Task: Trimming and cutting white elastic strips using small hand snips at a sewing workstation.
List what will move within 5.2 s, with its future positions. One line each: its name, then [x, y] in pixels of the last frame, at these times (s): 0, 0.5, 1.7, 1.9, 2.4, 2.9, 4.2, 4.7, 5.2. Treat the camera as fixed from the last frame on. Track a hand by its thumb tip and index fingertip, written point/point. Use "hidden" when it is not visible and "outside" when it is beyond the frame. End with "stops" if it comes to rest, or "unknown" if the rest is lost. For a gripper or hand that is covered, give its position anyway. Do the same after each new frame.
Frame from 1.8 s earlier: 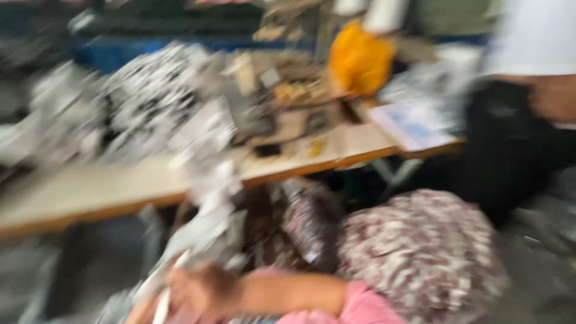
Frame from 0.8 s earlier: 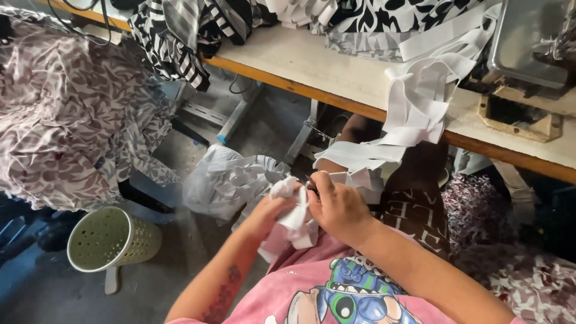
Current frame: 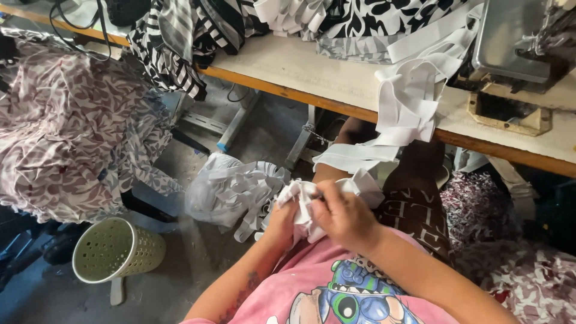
small black thread snips: [317, 196] [320, 189] [421, 178] [433, 186] [437, 219] [388, 192] [334, 171] [326, 173] [320, 199]
bunch of white elastic strips: [301, 209] [302, 211] outside outside outside stops
bunch of white elastic strips: [400, 117] [400, 117] [400, 117] [400, 117] [381, 136] [341, 146] [318, 163] [304, 185] [298, 189]
left hand: [301, 202]/[307, 192] [296, 203]/[298, 203] outside [368, 10]/[372, 8] [373, 179]/[369, 169] [286, 169]/[283, 151] [299, 192]/[303, 182] [304, 198]/[304, 194] [298, 198]/[305, 188]
right hand: [315, 203]/[317, 195] [323, 197]/[330, 195] [419, 183]/[413, 182] [426, 193]/[426, 195] [422, 214]/[421, 217] [386, 201]/[385, 194] [332, 185]/[333, 176] [323, 181]/[331, 174] [321, 204]/[326, 195]

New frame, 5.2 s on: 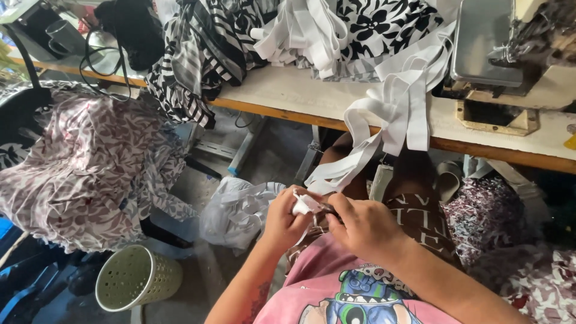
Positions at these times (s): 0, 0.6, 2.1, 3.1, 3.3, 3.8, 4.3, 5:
small black thread snips: [328, 210] [332, 210] [357, 179] [347, 166] [347, 166] [360, 151] [347, 164] [373, 152]
bunch of white elastic strips: [307, 203] [307, 206] [332, 180] [339, 169] [338, 170] [337, 171] [332, 195] [340, 195]
left hand: [307, 211]/[312, 201] [307, 217]/[307, 211] [327, 188]/[332, 184] [353, 192]/[341, 154] [348, 177]/[346, 162] [341, 179]/[337, 171] [336, 193]/[345, 180] [345, 195]/[350, 195]
right hand: [328, 215]/[332, 206] [336, 214]/[342, 207] [360, 187]/[362, 180] [348, 172]/[355, 169] [349, 173]/[355, 169] [361, 157]/[369, 155] [344, 167]/[351, 161] [368, 158]/[375, 152]

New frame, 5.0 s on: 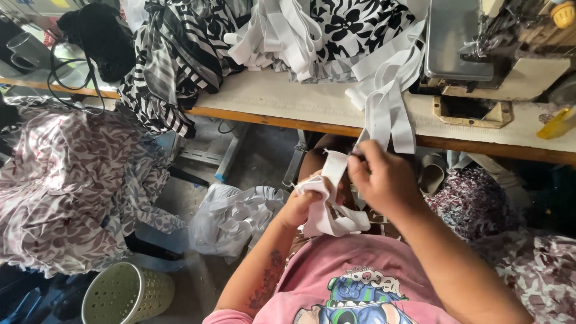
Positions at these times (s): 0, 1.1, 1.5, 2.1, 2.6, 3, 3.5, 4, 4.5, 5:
small black thread snips: [356, 155] [395, 112] [383, 117] [388, 109] [392, 114] [425, 95] [432, 107] [438, 121] [433, 132] [430, 127]
bunch of white elastic strips: [326, 200] [355, 175] [368, 167] [270, 103] [280, 13] [270, 29] stops
bunch of white elastic strips: hidden hidden hidden hidden [383, 82] [383, 82] [371, 28] [408, 44] [403, 58] outside
left hand: [330, 201]/[336, 200] [365, 161]/[358, 151] [376, 157]/[368, 147] [268, 86]/[262, 84] [300, 8]/outside [335, 89]/[321, 52] [350, 2]/[351, 4] outside [449, 8]/[441, 12] outside
right hand: [352, 161]/[358, 154] [399, 118]/[402, 115] [389, 119]/[398, 119] [383, 116]/[392, 108] [388, 116]/[392, 112] [423, 97]/[410, 102] [426, 111]/[419, 110] [426, 118]/[422, 116] [419, 130]/[418, 125] [415, 121]/[412, 122]

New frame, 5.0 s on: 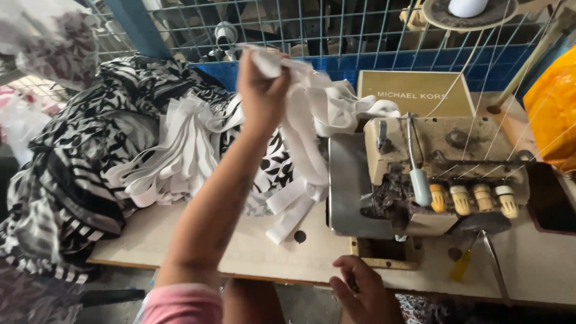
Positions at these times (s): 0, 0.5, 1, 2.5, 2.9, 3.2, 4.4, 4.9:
small black thread snips: [351, 281] [310, 297] outside [251, 296] [290, 254] [278, 246] hidden hidden
bunch of white elastic strips: [292, 99] outside outside [266, 283] [279, 267] [268, 264] hidden hidden
left hand: [288, 73]/[277, 60] outside outside [263, 309]/[249, 268] [272, 275]/[272, 266] [264, 277]/[263, 266] [328, 193]/[330, 171] [224, 10]/[229, 11]
right hand: [334, 278]/[334, 269] [299, 307]/[300, 296] outside [249, 306]/[269, 306] [279, 267]/[299, 266] [276, 254]/[292, 253] unknown

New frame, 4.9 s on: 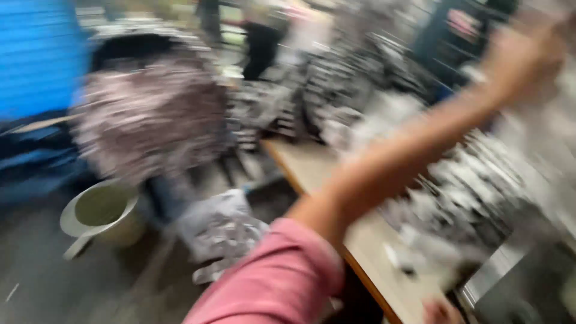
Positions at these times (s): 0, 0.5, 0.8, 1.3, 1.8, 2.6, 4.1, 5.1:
small black thread snips: hidden [395, 298] [318, 285] [320, 287] [317, 291] [341, 303] [430, 298] [430, 321]
bunch of white elastic strips: [544, 99] [296, 274] [298, 286] [305, 305] [297, 286] [291, 295] [336, 209] [371, 136]
bunch of white elastic strips: hidden hidden hidden hidden hidden [404, 260] [404, 260] [397, 247]
left hand: [534, 66]/[538, 69] [347, 248]/[340, 266] [299, 264]/[288, 283] [312, 299]/[330, 291] [285, 285]/[291, 287] [281, 286]/[295, 295] [353, 199]/[355, 177] [388, 244]/[388, 249]

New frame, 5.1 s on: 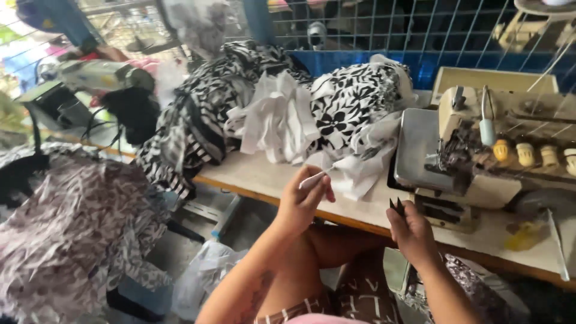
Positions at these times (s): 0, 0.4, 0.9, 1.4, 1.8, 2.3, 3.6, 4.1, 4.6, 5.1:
small black thread snips: [397, 208] [334, 248] [317, 232] [334, 229] [328, 208] [358, 203] [383, 196] [384, 190] [379, 200] [271, 269]
bunch of white elastic strips: [337, 176] [296, 264] [305, 263] [312, 251] [311, 243] [327, 215] [266, 114] stops
bunch of white elastic strips: hidden [372, 160] [372, 160] [372, 160] [372, 160] [372, 160] [372, 160] [364, 62] [252, 213] [248, 287]
left hand: [329, 177]/[332, 181] [297, 247]/[296, 246] [305, 243]/[313, 234] [300, 229]/[297, 231] [305, 219]/[302, 224] [338, 209]/[329, 198] [304, 119]/[315, 98] [333, 31]/[342, 32] [253, 168]/[256, 174] [242, 264]/[240, 270]
right hand: [391, 212]/[389, 220] [333, 259]/[341, 249] [312, 237]/[322, 232] [327, 231]/[340, 233] [326, 214]/[337, 218] [355, 209]/[367, 209] [376, 196]/[377, 196] [376, 191]/[378, 195] [371, 199]/[372, 200] [259, 278]/[267, 274]

